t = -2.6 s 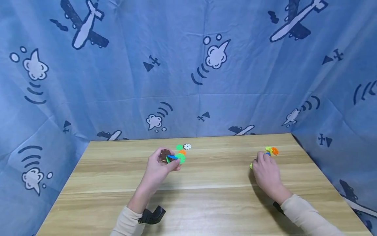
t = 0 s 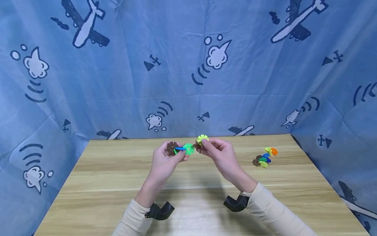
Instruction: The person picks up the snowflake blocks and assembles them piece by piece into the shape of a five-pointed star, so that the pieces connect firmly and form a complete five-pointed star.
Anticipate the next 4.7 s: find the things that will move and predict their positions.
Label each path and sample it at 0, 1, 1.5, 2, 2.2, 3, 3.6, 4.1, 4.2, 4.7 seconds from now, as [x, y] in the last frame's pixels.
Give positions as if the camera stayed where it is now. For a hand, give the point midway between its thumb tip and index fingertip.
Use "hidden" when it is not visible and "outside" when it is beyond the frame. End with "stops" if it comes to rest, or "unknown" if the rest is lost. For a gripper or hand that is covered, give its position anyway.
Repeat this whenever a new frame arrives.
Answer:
green, blue and brown snowflake block assembly: [180, 149] [180, 154] [183, 154] [186, 160] [183, 163] [161, 154] [152, 155] [156, 153] [158, 154] [175, 153]
yellow and brown snowflake block piece: [201, 143] [199, 147] [200, 144] [192, 142] [185, 144] [154, 136] [143, 137] [145, 136] [149, 136] [167, 135]
left hand: [191, 150] [192, 156] [191, 153] [191, 159] [190, 159] [166, 149] [157, 150] [160, 148] [163, 148] [180, 149]
right hand: [206, 141] [205, 142] [206, 143] [199, 142] [193, 144] [190, 136] [191, 148] [197, 151] [197, 149] [200, 148]

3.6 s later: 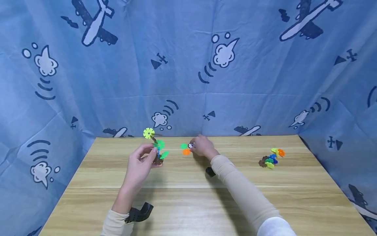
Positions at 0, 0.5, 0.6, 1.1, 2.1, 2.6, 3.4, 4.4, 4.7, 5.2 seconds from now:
green, blue and brown snowflake block assembly: [160, 153] [163, 151] [165, 151] [182, 151] [190, 151] [189, 150] [189, 154] [172, 151] [157, 148] [158, 149]
yellow and brown snowflake block piece: [150, 135] [152, 134] [156, 134] [174, 133] [185, 130] [183, 130] [176, 140] [156, 140] [140, 139] [142, 139]
white snowflake disc: [191, 146] [197, 149] [196, 147] [199, 147] [202, 149] [199, 149] [198, 150] [184, 148] [169, 143] [170, 145]
left hand: [164, 148] [167, 146] [170, 146] [187, 147] [195, 155] [194, 155] [198, 151] [187, 148] [173, 145] [174, 147]
right hand: [197, 146] [202, 150] [203, 148] [207, 146] [209, 149] [207, 150] [205, 148] [218, 148] [250, 156] [272, 158]

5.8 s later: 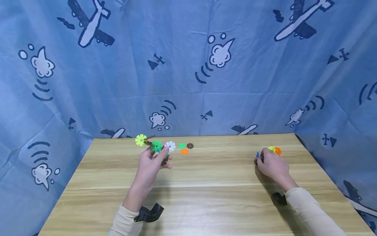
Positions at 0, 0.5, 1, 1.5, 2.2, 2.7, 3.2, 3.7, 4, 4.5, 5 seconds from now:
green, blue and brown snowflake block assembly: [159, 151] [162, 151] [164, 151] [169, 148] [172, 148] [178, 145] [177, 146] [178, 147] [179, 149] [181, 151] [182, 156]
yellow and brown snowflake block piece: [143, 141] [146, 141] [148, 140] [155, 136] [158, 135] [165, 131] [167, 132] [169, 132] [171, 134] [169, 138] [168, 142]
white snowflake disc: [170, 146] [172, 147] [175, 147] [180, 145] [184, 146] [189, 146] [189, 148] [188, 151] [190, 153] stops
blue and brown snowflake block piece: [259, 156] [260, 157] [254, 150] [222, 164] [219, 158] [208, 146] [203, 148] [201, 152] [202, 153] [203, 150] [203, 149]
left hand: [175, 148] [177, 148] [179, 147] [185, 146] [188, 146] [194, 147] [194, 149] [193, 151] [194, 153] [197, 152] [183, 143]
right hand: [266, 159] [265, 159] [260, 150] [242, 145] [224, 162] [211, 150] [206, 151] [208, 152] [208, 153] [213, 147] [214, 145]

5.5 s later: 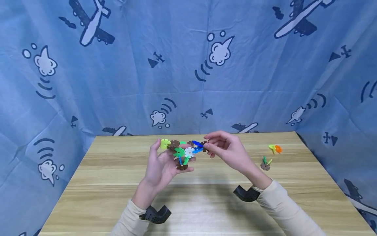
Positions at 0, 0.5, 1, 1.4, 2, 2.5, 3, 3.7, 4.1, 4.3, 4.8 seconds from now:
green, blue and brown snowflake block assembly: [181, 159] [174, 157] [154, 155] [142, 158] [151, 157] [175, 157] [185, 160] [186, 161] stops
yellow and brown snowflake block piece: [168, 145] [158, 143] [135, 143] [122, 147] [134, 146] [161, 143] [173, 143] stops
white snowflake disc: [190, 153] [183, 150] [162, 147] [149, 149] [159, 149] [183, 151] [195, 154] [197, 156] stops
blue and brown snowflake block piece: [200, 147] [195, 146] [174, 140] [161, 141] [172, 142] [195, 145] [205, 152] [205, 156] stops
brown snowflake disc: [190, 143] [190, 143] [190, 143] [189, 144] [191, 145] [193, 121] [190, 138] [190, 141] stops
left hand: [181, 141] [171, 141] [148, 139] [135, 143] [147, 142] [171, 140] [185, 137] [188, 139] [189, 139] stops
right hand: [212, 143] [207, 144] [202, 131] [195, 142] [198, 148] [200, 122] [198, 138] [196, 141] stops

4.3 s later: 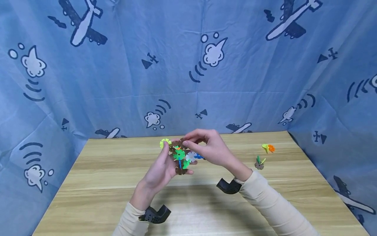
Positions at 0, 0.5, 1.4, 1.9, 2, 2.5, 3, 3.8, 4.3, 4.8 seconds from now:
green, blue and brown snowflake block assembly: [180, 163] [182, 164] [184, 166] [185, 166] [185, 166] [181, 165] [179, 166] [169, 166] stops
yellow and brown snowflake block piece: [168, 144] [169, 146] [170, 148] [173, 149] [173, 149] [167, 149] [165, 150] [155, 149] stops
white snowflake disc: [191, 157] [192, 158] [194, 160] [195, 160] [195, 160] [190, 158] [189, 159] [179, 158] stops
blue and brown snowflake block piece: [199, 157] [199, 158] [201, 159] [201, 160] [201, 160] [202, 152] [201, 154] [192, 153] [188, 152] [189, 152]
brown snowflake disc: [183, 142] [184, 143] [184, 146] [188, 147] [188, 147] [181, 143] [179, 144] [170, 143] stops
left hand: [185, 140] [186, 141] [188, 143] [184, 143] [185, 143] [177, 141] [175, 141] [164, 141] stops
right hand: [190, 142] [190, 143] [190, 146] [192, 147] [192, 147] [204, 151] [206, 154] [234, 142] [268, 163] [264, 159]

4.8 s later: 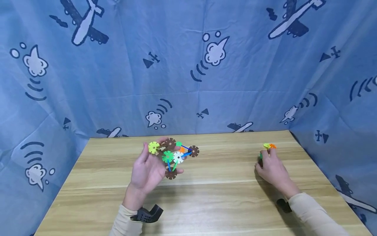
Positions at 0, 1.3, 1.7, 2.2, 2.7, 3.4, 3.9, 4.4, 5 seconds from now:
green, blue and brown snowflake block assembly: [170, 165] [173, 167] [176, 168] [177, 169] [176, 170] [177, 171] stops
yellow and brown snowflake block piece: [156, 149] [160, 150] [163, 150] [164, 151] [163, 152] stops
white snowflake disc: [178, 157] [182, 159] [185, 161] [186, 161] [186, 163] [185, 164] stops
blue and brown snowflake block piece: [190, 151] [194, 153] [197, 155] [198, 155] [199, 158] stops
brown snowflake disc: [171, 144] [175, 144] [178, 146] [179, 147] [178, 149] [178, 150] [178, 151] stops
green, yellow and brown snowflake block piece: [261, 158] [240, 130] [202, 128] [190, 135] [188, 138] [189, 140] [189, 140] [187, 142] [187, 144]
left hand: [164, 139] [168, 140] [170, 143] [172, 142] [182, 147] [187, 150] stops
right hand: [266, 159] [243, 130] [207, 125] [195, 134] [194, 137] [195, 140] [194, 141] [193, 143] [193, 145]

